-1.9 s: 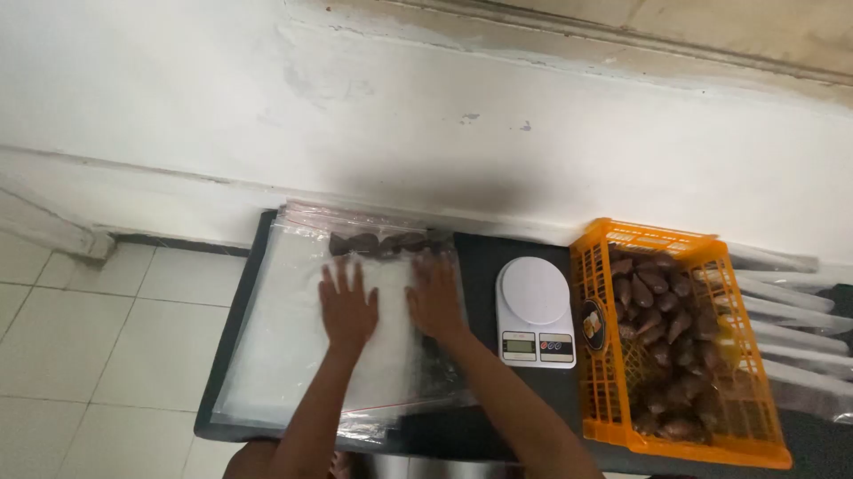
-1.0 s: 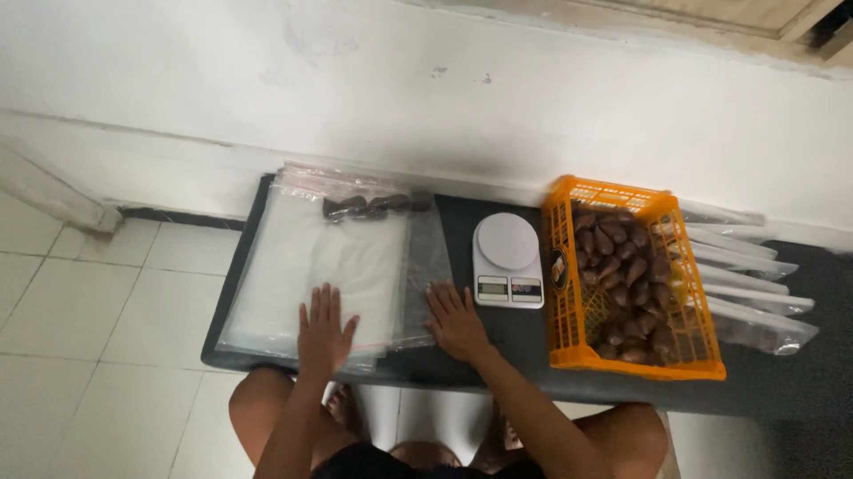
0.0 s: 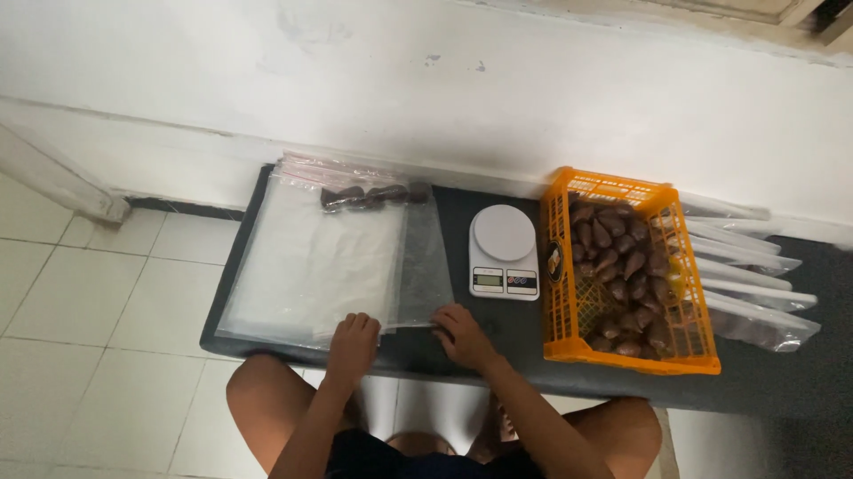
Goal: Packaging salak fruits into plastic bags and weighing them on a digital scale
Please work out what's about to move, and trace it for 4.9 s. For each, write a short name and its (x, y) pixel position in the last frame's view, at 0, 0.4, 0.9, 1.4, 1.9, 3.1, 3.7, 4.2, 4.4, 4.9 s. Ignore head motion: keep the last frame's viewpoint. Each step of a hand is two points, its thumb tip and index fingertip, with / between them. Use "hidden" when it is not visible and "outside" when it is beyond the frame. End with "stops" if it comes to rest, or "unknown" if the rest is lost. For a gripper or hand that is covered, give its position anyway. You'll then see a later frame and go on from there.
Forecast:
clear plastic bag of salak fruits: (381, 257) (379, 253) (381, 254) (381, 253) (380, 251) (381, 243) (379, 240) (381, 236) stops
left hand: (377, 331)/(375, 330) (348, 323)/(344, 322) (338, 338)/(345, 324) (331, 333)/(336, 323) (342, 329)/(343, 318) (326, 308)/(329, 301) (337, 300)/(337, 295) (333, 285)/(330, 281) (332, 284)/(331, 281) (323, 279)/(323, 276)
right hand: (432, 330)/(430, 320) (436, 305)/(437, 302) (431, 309)/(434, 309) (443, 311)/(441, 311) (447, 307)/(437, 305) (451, 291)/(441, 288) (442, 284)/(437, 283) (447, 270)/(445, 265) (446, 273)/(442, 271) (445, 262)/(448, 259)

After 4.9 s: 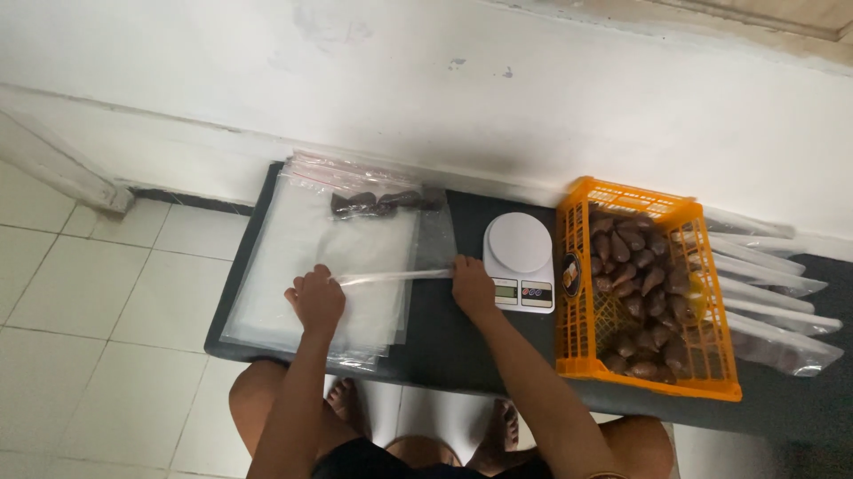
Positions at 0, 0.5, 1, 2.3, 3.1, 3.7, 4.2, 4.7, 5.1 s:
clear plastic bag of salak fruits: (389, 234) (390, 233) (389, 229) (386, 230) (386, 214) (388, 251) (392, 246) (391, 244) (396, 240)
left hand: (329, 283)/(328, 280) (330, 285)/(330, 282) (326, 275)/(327, 271) (320, 267)/(321, 263) (320, 224)/(322, 217) (353, 284)/(355, 275) (351, 270)/(354, 259) (351, 268)/(352, 263) (347, 247)/(350, 232)
right hand: (455, 270)/(458, 267) (459, 270)/(455, 269) (454, 263)/(453, 262) (454, 251)/(454, 250) (460, 209)/(461, 218) (436, 275)/(434, 274) (447, 261)/(439, 257) (443, 257)/(435, 256) (447, 237)/(439, 237)

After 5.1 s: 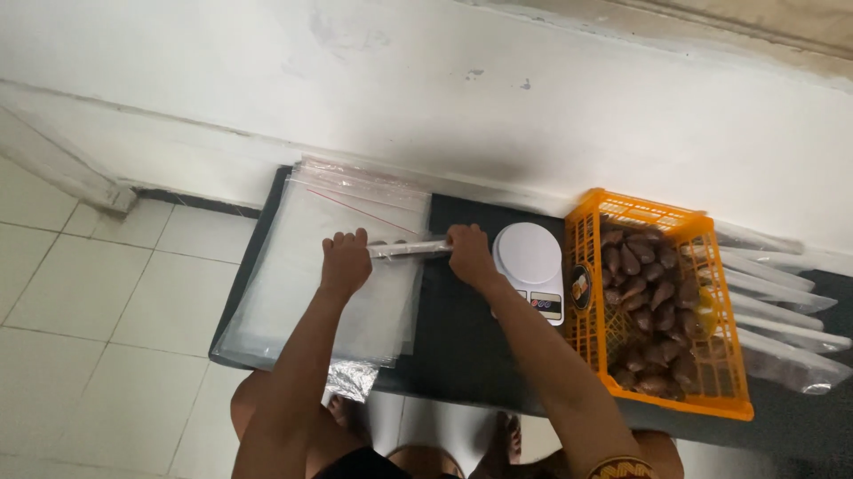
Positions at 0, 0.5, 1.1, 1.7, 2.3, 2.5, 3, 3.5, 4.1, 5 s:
clear plastic bag of salak fruits: (408, 249) (477, 288) (743, 372) (834, 415) (830, 382) (831, 377) (819, 366) (793, 371) stops
left hand: (357, 254)/(360, 239) (425, 280)/(433, 266) (681, 355)/(692, 333) (780, 402)/(790, 387) (766, 366)/(758, 357) (782, 370)/(779, 356) (780, 379)/(801, 362) (438, 278)/(419, 259) (429, 280)/(402, 256) (377, 305)/(349, 281)
right hand: (458, 247)/(450, 247) (531, 287)/(526, 281) (790, 387)/(795, 381) outside (809, 386)/outside (737, 386)/(829, 387) (725, 366)/(809, 371) (807, 424)/outside (625, 349)/(665, 307) (646, 316)/(651, 306)

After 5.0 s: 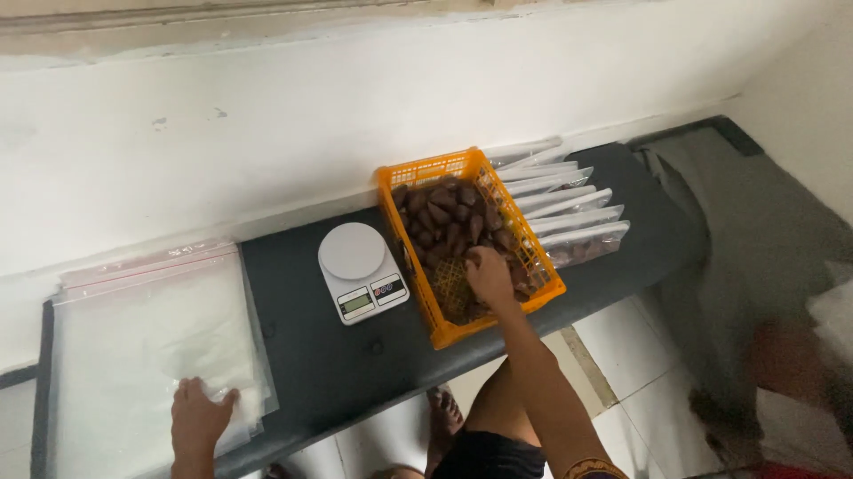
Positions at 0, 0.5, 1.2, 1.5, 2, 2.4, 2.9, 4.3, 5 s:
brown salak fruit: hidden hidden (440, 245) (354, 262) (341, 244) stops
left hand: (235, 388)/(194, 380) (285, 358)/(260, 333) (318, 359)/(308, 321) (318, 356)/(310, 323) (321, 360)/(312, 324) (318, 360)/(312, 323) (319, 360)/(309, 325) (321, 359)/(308, 320) (369, 284)/(363, 272)
right hand: (469, 261)/(470, 251) (479, 294)/(484, 282) (436, 252)/(444, 234) (359, 272)/(349, 256) (348, 248)/(335, 234) (339, 243)/(335, 220) (454, 218)/(459, 209) (468, 293)/(466, 293) (383, 266)/(393, 250)

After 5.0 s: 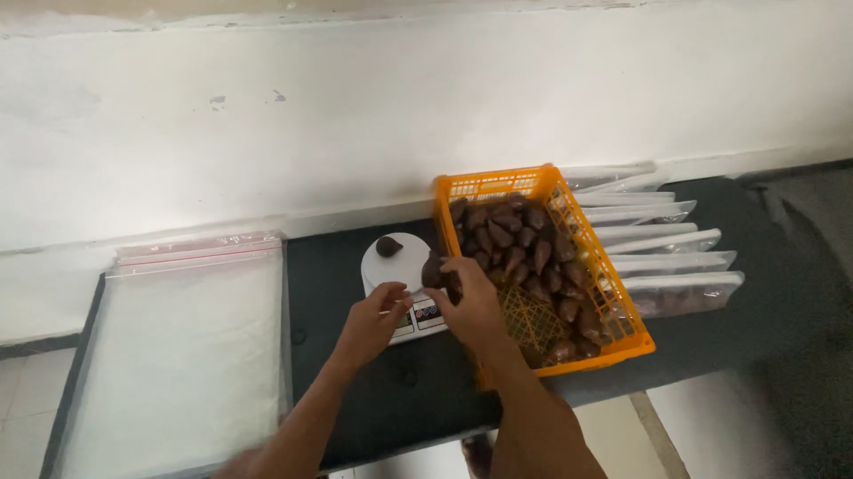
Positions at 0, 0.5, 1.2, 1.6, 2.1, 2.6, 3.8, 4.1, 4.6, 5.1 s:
brown salak fruit: (435, 273) (390, 278) (378, 261) stops
brown salak fruit: hidden hidden hidden hidden hidden (504, 265) (404, 307) (392, 304) (407, 270) (412, 246)
left hand: (410, 302)/(405, 288) (396, 290)/(381, 273) (378, 270)/(362, 247) (374, 301)/(361, 282) (375, 321)/(366, 305) (370, 313)/(363, 297) (407, 318)/(394, 299) (397, 314)/(382, 297) (404, 281)/(402, 263) (404, 246)/(414, 238)
right hand: (428, 284)/(443, 266) (437, 280)/(441, 272) (485, 258)/(485, 257) (496, 287)/(500, 280) (487, 331)/(497, 332) (491, 266)/(507, 255) (422, 301)/(418, 299) (432, 288)/(431, 287) (497, 261)/(492, 263) (521, 256)/(514, 258)

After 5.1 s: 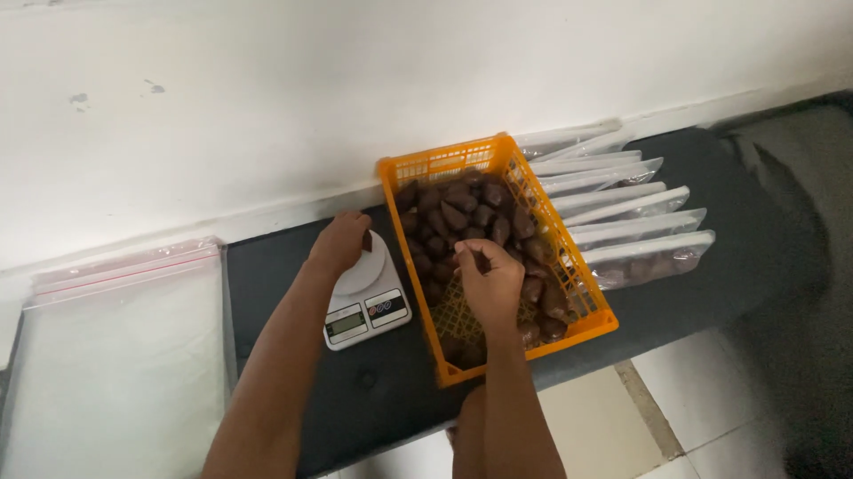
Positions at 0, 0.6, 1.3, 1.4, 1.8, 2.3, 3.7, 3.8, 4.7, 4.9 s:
brown salak fruit: hidden hidden hidden hidden (476, 277) (368, 303) (362, 264) (356, 261) (348, 264) (348, 264)
left hand: (355, 240)/(366, 230) (355, 245)/(366, 231) (338, 337)/(344, 317) (322, 342)/(327, 323) (319, 342)/(322, 327) (340, 343)/(331, 317) (292, 323)/(286, 308) (291, 323)/(286, 306) (276, 328)/(258, 312) (280, 341)/(267, 325)
right hand: (466, 245)/(459, 247) (491, 243)/(482, 242) (446, 341)/(444, 341) (456, 335)/(456, 337) (463, 281)/(473, 265) (382, 284)/(367, 280) (370, 276)/(369, 253) (368, 277)/(367, 253) (540, 262)/(561, 255) (540, 294)/(557, 280)

